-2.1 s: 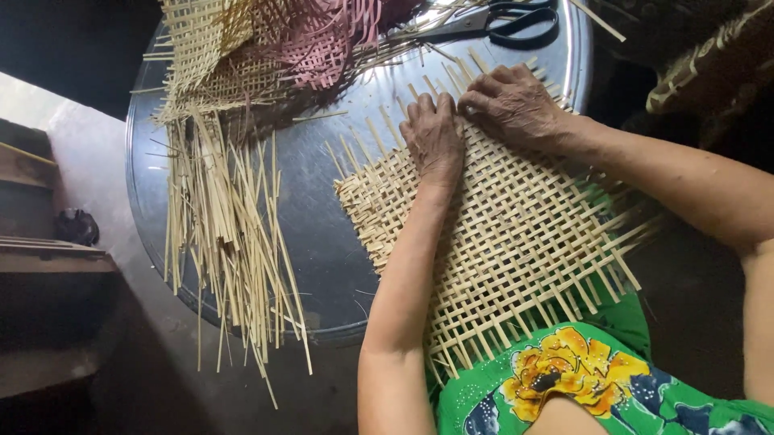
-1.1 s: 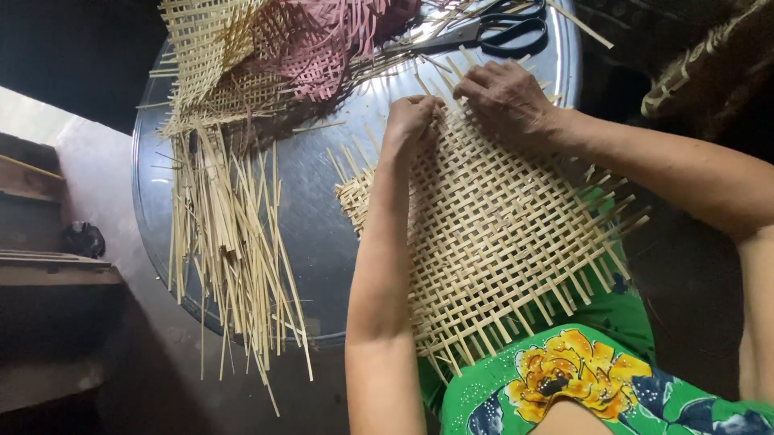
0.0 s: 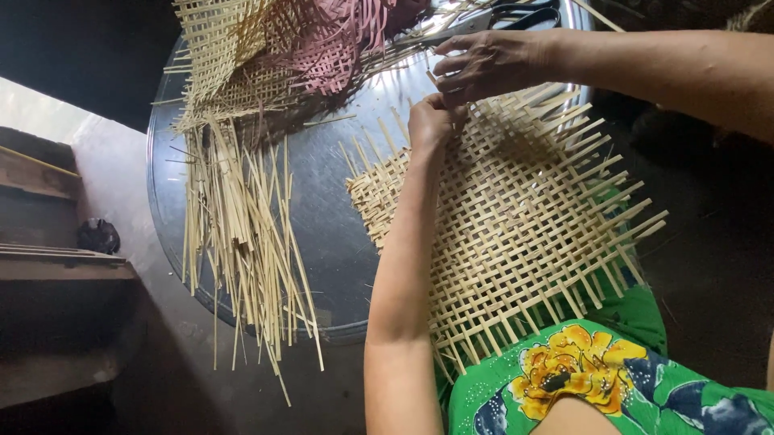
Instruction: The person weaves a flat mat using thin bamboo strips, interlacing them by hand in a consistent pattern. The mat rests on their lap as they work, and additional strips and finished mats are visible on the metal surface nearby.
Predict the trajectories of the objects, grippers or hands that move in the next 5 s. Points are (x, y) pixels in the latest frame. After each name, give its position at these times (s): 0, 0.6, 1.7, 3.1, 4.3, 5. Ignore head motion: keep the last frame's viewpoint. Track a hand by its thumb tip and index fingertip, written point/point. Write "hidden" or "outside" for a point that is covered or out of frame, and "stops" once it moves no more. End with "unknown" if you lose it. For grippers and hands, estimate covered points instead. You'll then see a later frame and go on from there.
left hand: (464, 112)/(463, 103) (465, 105)/(450, 90) (475, 105)/(468, 102) (475, 107)/(473, 102) (471, 105)/(470, 99) (471, 97)/(451, 79)
right hand: (461, 77)/(428, 103) (465, 78)/(438, 105) (480, 106)/(495, 109) (481, 102)/(480, 99) (483, 113)/(474, 91) (500, 130)/(494, 123)

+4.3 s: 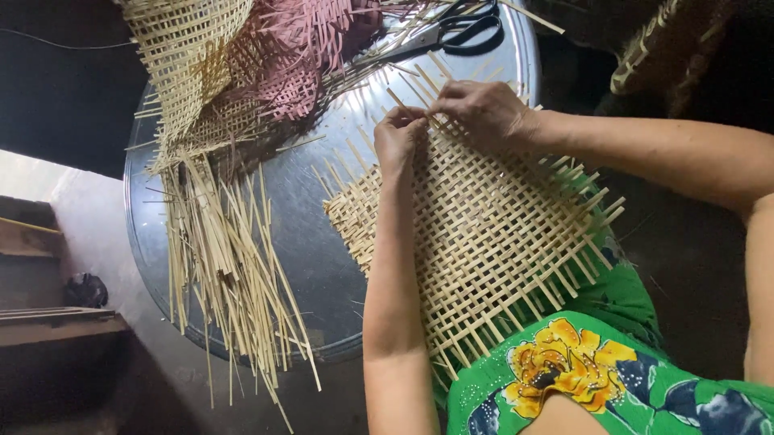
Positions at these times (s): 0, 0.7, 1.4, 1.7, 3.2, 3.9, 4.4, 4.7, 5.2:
left hand: (427, 120)/(425, 115) (427, 112)/(407, 97) (435, 111)/(433, 105) (435, 109)/(428, 103) (435, 109)/(418, 91) (439, 110)/(423, 98) (443, 108)/(439, 102) stops
right hand: (438, 127)/(427, 108) (456, 142)/(450, 135) (425, 75)/(416, 85) (432, 85)/(403, 107) (435, 88)/(432, 87) (450, 100)/(465, 93) (448, 103)/(476, 111) (458, 117)/(461, 106) (460, 118)/(460, 117)

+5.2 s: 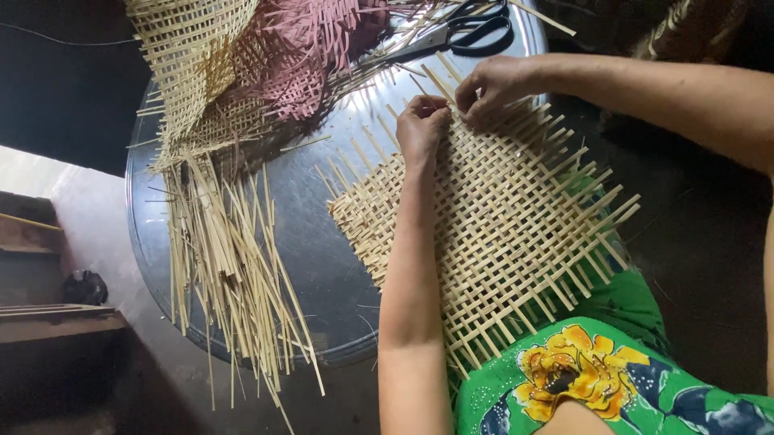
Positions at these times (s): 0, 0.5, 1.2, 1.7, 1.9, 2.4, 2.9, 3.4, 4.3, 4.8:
left hand: (449, 111)/(447, 104) (453, 106)/(448, 103) (448, 109)/(445, 105) (445, 89)/(441, 105) (446, 97)/(440, 103) (447, 115)/(439, 109) (419, 96)/(403, 82) (443, 91)/(422, 87) (439, 92)/(436, 97) (454, 94)/(440, 93)
right hand: (468, 119)/(467, 118) (453, 106)/(451, 104) (454, 110)/(454, 107) (466, 98)/(451, 93) (458, 117)/(448, 103) (470, 124)/(473, 112) (462, 97)/(459, 90) (462, 84)/(458, 80) (436, 99)/(449, 93) (447, 84)/(448, 85)

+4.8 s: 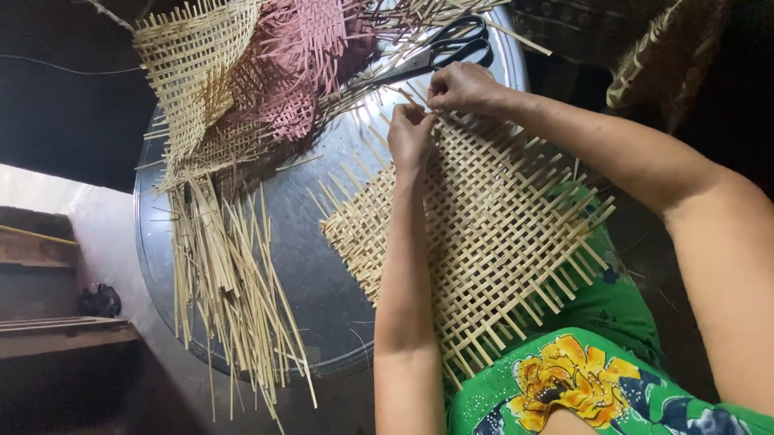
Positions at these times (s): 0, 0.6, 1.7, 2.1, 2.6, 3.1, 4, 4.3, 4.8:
left hand: (435, 112)/(422, 112) (433, 115)/(420, 110) (427, 127)/(416, 110) (433, 116)/(418, 108) (429, 127)/(429, 112) (436, 112)/(423, 108) (445, 120)/(442, 113) stops
right hand: (429, 103)/(430, 104) (431, 97)/(403, 110) (433, 98)/(421, 109) (440, 97)/(412, 120) (422, 100)/(406, 115) (438, 106)/(430, 98) (446, 124)/(449, 125) (457, 106)/(465, 110) (458, 121)/(455, 118)

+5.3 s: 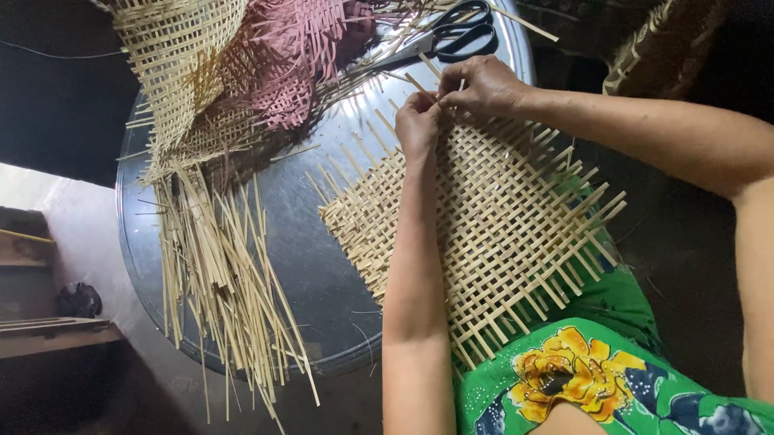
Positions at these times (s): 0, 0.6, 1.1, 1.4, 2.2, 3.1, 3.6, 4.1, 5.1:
square woven bamboo mat with loose ends: (468, 225) (468, 224) (467, 222) (459, 223) (462, 227) (432, 176) (434, 214) (435, 221) (437, 222)
left hand: (447, 101)/(439, 105) (447, 103)/(444, 99) (443, 91)/(440, 100) (434, 85)/(429, 92) (417, 84)/(404, 90) (255, 81)/(239, 79) (249, 231)/(280, 221) (311, 232)/(282, 224) (319, 254)/(317, 249)
right hand: (441, 102)/(441, 100) (453, 95)/(456, 90) (455, 109)/(455, 101) (491, 37)/(486, 38) (452, 106)/(438, 107) unknown

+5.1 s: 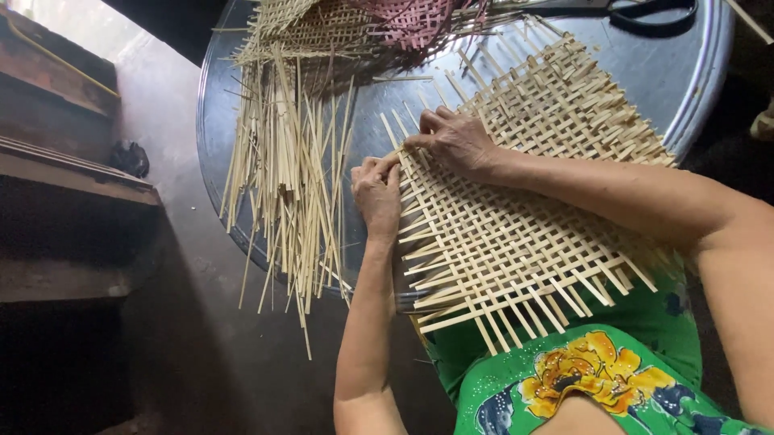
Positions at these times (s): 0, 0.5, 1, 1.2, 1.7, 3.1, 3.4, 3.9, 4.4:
left hand: (400, 167)/(400, 161) (427, 221)/(421, 213) (450, 235)/(437, 214) (447, 236)/(440, 212) (390, 196)/(380, 183) (385, 181)/(384, 179) stops
right hand: (432, 146)/(412, 145) (425, 157)/(409, 157) (415, 176)/(401, 176) (415, 175)/(401, 175) (408, 165)/(406, 169) (408, 164)/(411, 164) (403, 157)/(412, 160) (407, 152)/(415, 156) (430, 164)/(423, 164)

